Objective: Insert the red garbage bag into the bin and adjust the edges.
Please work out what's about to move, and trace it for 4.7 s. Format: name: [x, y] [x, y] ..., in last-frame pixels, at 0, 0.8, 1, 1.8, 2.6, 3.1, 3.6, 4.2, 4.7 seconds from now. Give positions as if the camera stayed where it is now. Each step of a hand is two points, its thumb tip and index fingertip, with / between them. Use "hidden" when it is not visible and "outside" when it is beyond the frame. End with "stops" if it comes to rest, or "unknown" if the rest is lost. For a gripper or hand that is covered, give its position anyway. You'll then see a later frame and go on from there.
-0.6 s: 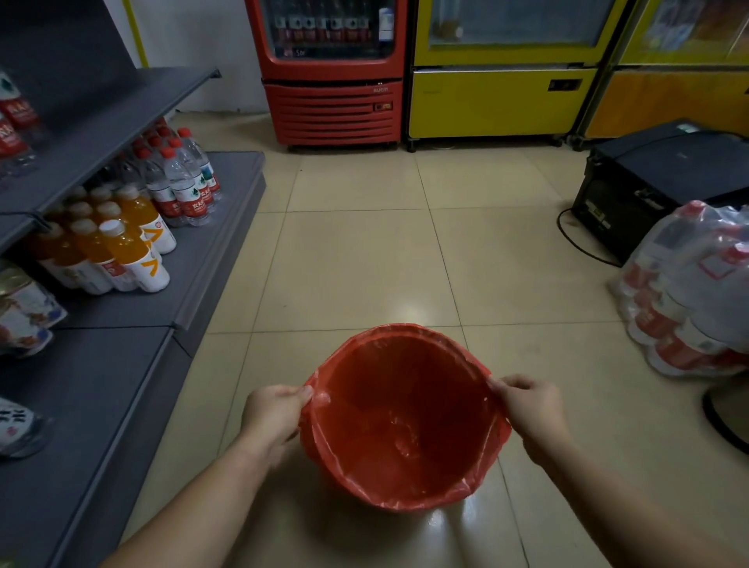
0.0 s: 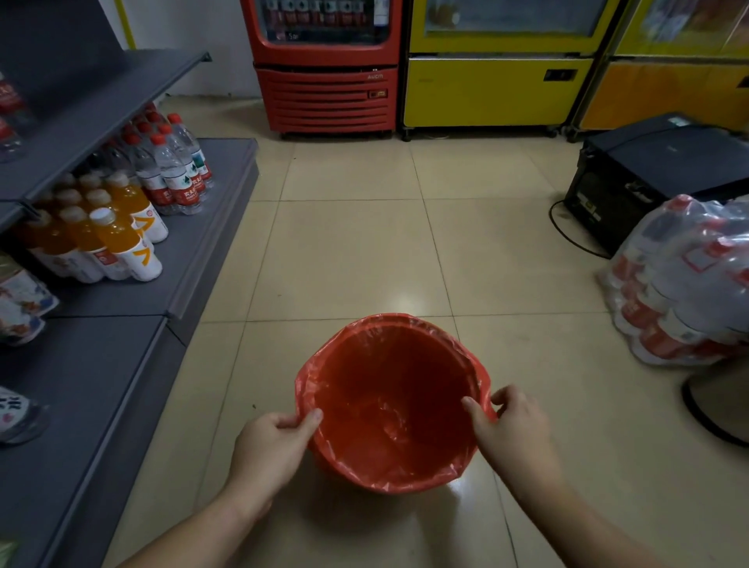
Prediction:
left hand: [321, 408]/[311, 423] [301, 412]/[312, 420] [325, 434]/[320, 457] [348, 492]/[352, 498] [352, 494]/[353, 503] [350, 489]/[355, 495] [324, 495]/[321, 464] [328, 389]/[325, 399] [314, 418]/[320, 429]
right hand: [466, 394]/[491, 403] [488, 406]/[481, 419] [479, 424]/[482, 458] [470, 465]/[465, 482] [473, 467]/[458, 481] [475, 483]/[454, 480] [482, 462]/[486, 449] [493, 395]/[493, 423] [487, 390]/[488, 408]

